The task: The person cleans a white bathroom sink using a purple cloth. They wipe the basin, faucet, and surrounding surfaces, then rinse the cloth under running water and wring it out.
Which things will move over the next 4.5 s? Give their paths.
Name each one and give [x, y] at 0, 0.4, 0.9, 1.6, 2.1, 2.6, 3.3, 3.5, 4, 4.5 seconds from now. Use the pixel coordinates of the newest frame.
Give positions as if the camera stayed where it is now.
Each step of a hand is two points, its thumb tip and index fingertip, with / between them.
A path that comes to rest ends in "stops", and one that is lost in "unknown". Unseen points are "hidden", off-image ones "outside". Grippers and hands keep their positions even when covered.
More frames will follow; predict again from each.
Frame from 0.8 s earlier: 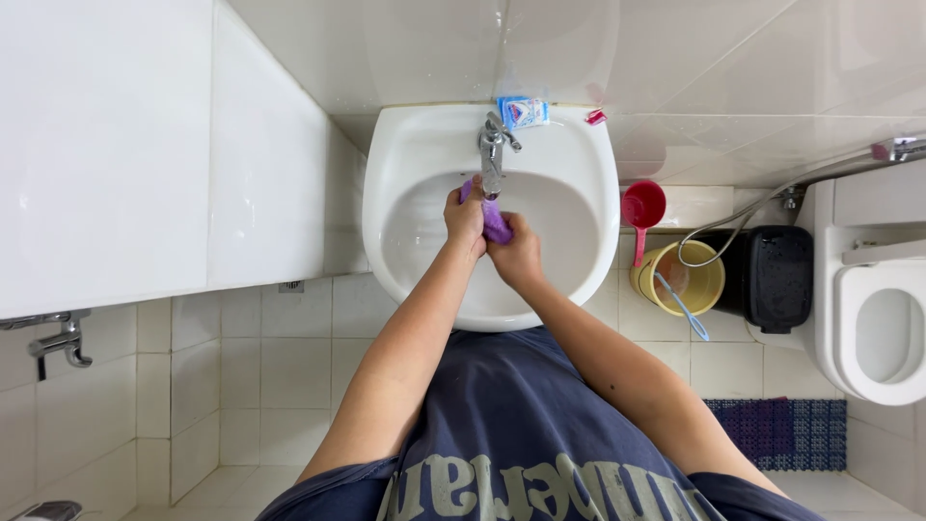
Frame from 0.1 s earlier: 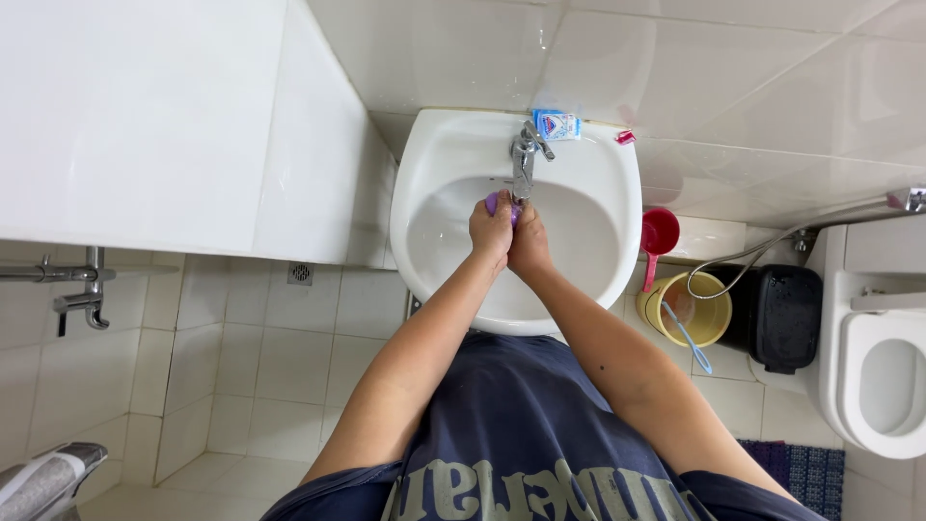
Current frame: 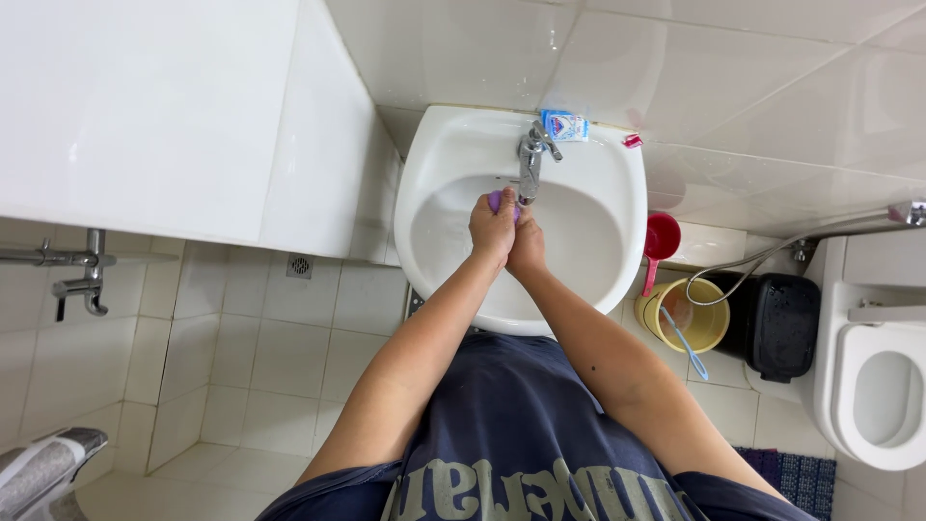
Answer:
purple cloth: [501, 203] [490, 206] [495, 168] [489, 179] [493, 205] [488, 206] [478, 235] [483, 234] [464, 208] [458, 213]
left hand: [505, 189]/[507, 204] [498, 186]/[495, 206] [518, 168]/[501, 186] [516, 163]/[495, 189] [512, 176]/[499, 200] [484, 169]/[487, 173] [472, 223]/[462, 218] [468, 214]/[467, 215] [473, 202]/[454, 167] [443, 210]/[429, 198]
right hand: [501, 214]/[510, 207] [484, 221]/[484, 224] [480, 203]/[488, 200] [509, 219]/[508, 179] [527, 163]/[540, 164] [482, 225]/[497, 180] [487, 252]/[504, 232] [489, 260]/[505, 237] [485, 241]/[483, 200] [480, 211]/[480, 198]

